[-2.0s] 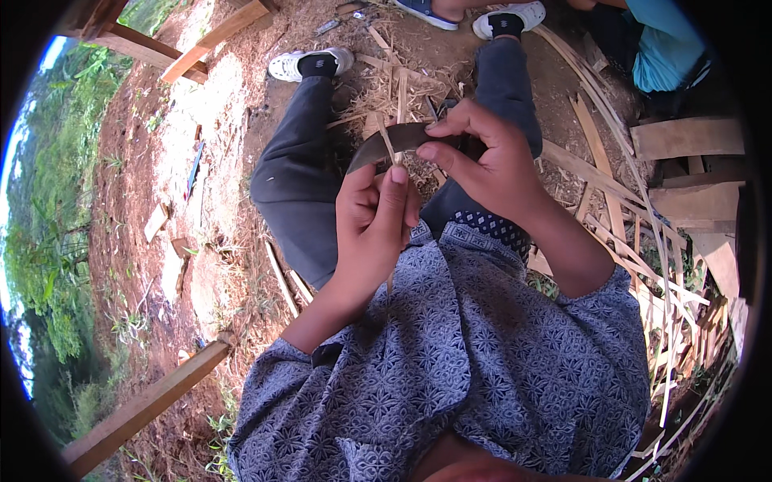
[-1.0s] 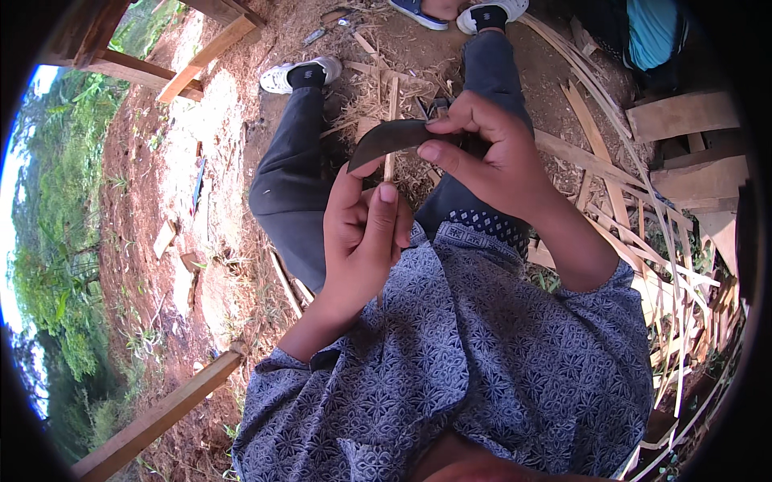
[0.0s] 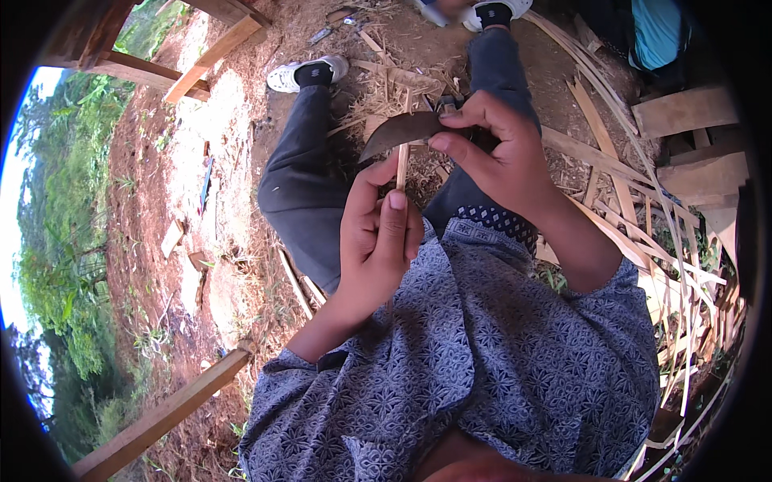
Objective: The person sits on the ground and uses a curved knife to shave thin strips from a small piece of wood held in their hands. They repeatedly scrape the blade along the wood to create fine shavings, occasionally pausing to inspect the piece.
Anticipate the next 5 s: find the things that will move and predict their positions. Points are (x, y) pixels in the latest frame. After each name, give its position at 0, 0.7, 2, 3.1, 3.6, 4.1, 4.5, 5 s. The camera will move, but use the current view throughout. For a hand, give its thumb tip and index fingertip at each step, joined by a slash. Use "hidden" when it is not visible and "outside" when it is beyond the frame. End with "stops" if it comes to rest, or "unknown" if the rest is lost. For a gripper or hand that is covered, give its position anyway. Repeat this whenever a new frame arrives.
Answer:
curved knife with wooden handle: (428, 124) (412, 154) (450, 174) (536, 122) (496, 81) (439, 71) (431, 103) (424, 139)
thin wooden stick: (401, 183) (387, 177) (328, 163) (353, 142) (382, 113) (399, 115) (373, 108) (369, 137)
left hand: (394, 191)/(402, 154) (383, 177)/(392, 150) (274, 147)/(275, 121) (245, 177)/(235, 150) (306, 149)/(311, 141) (368, 143)/(363, 128) (353, 104)/(350, 102) (355, 142)/(348, 141)
right hand: (435, 144)/(446, 125) (420, 174)/(426, 153) (416, 214)/(405, 205) (499, 139)/(495, 121) (466, 85)/(464, 78) (411, 81)/(406, 72) (408, 77)/(403, 77) (425, 132)/(421, 128)

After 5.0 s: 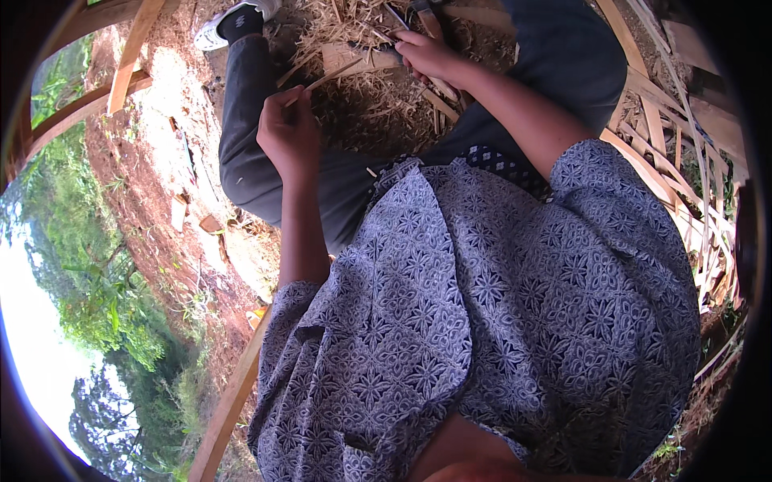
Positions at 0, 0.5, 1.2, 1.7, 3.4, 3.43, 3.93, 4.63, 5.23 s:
curved knife with wooden handle: (398, 52) (390, 61) (351, 103) (343, 96) (361, 92) (348, 95) stops
thin wooden stick: (323, 81) (321, 93) (338, 102) (338, 94) (339, 94) (338, 94) (341, 94) (337, 92) (334, 100)
left hand: (308, 93)/(300, 94) (306, 108)/(297, 120) (331, 123)/(327, 126) (330, 111)/(329, 115) (331, 107)/(326, 111) (332, 106)/(327, 110) (328, 114)/(327, 115) (325, 111)/(324, 113) (319, 117)/(318, 119)
right hand: (397, 44)/(392, 38) (388, 67)/(387, 61) (354, 107)/(359, 103) (354, 97)/(357, 95) (364, 97)/(369, 93) (364, 96)/(369, 92) (361, 98)/(365, 94) (364, 94)/(369, 91) (357, 98)/(362, 95)

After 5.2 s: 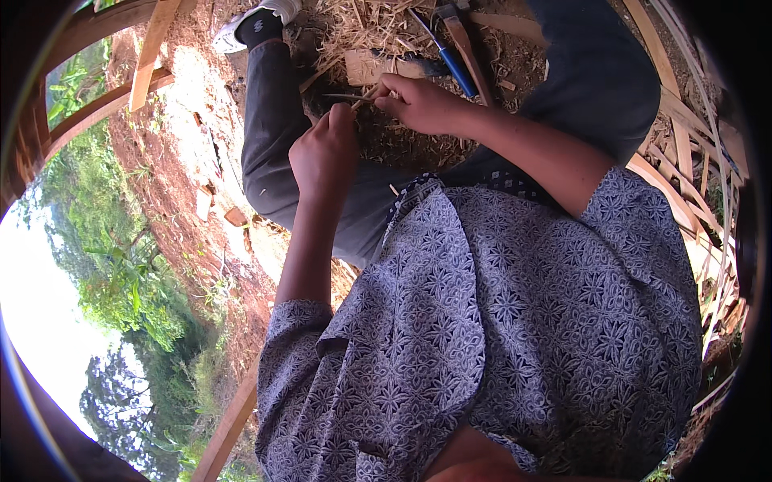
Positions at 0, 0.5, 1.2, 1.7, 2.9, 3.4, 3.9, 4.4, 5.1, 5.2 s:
curved knife with wooden handle: (372, 100) (368, 97) (366, 102) (383, 90) (367, 104) (380, 93) (375, 100) (381, 97) (365, 103) (355, 117)
thin wooden stick: (358, 104) (355, 100) (358, 102) (364, 97) (349, 107) (353, 104) (351, 109) (354, 107) (340, 115) (345, 115)
left hand: (343, 120)/(343, 123) (347, 112)/(341, 120) (340, 122)/(341, 119) (343, 117)/(345, 117) (335, 126)/(332, 131) (337, 123)/(333, 130) (336, 128)/(334, 132) (340, 126)/(335, 134) (334, 129)/(328, 138) (334, 129)/(327, 138)
right hand: (381, 101)/(386, 97) (383, 99)/(387, 94) (380, 101)/(383, 96) (385, 97)/(388, 92) (374, 107)/(378, 103) (378, 105)/(383, 100) (376, 106)/(381, 102) (388, 99)/(393, 94) (372, 110)/(377, 104) (369, 114)/(374, 109)

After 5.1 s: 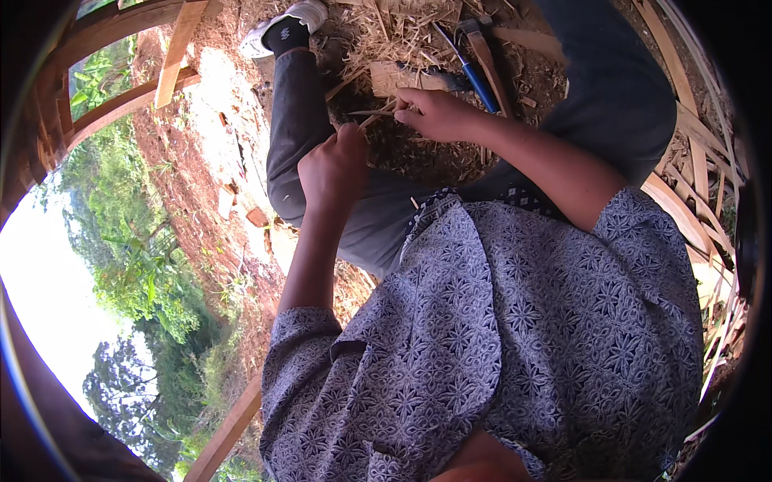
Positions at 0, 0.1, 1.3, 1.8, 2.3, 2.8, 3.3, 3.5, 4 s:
curved knife with wooden handle: (391, 112) (381, 126) (389, 115) (395, 115) (411, 99) (414, 98) (418, 98) (405, 107) (420, 100)
thin wooden stick: (367, 123) (371, 123) (376, 121) (378, 122) (385, 115) (382, 119) stops
left hand: (361, 136)/(354, 144) (361, 136)/(354, 145) (370, 132)/(364, 137) (365, 139)/(362, 143) (368, 134)/(369, 135) (364, 141)/(364, 140) stops
right hand: (397, 119)/(403, 114) (394, 123)/(399, 118) (407, 113)/(412, 110) (408, 115)/(413, 111) (414, 112)/(418, 109) (409, 108)/(415, 105) (408, 106)/(413, 102) (402, 120)/(407, 116) (412, 110)/(418, 107)

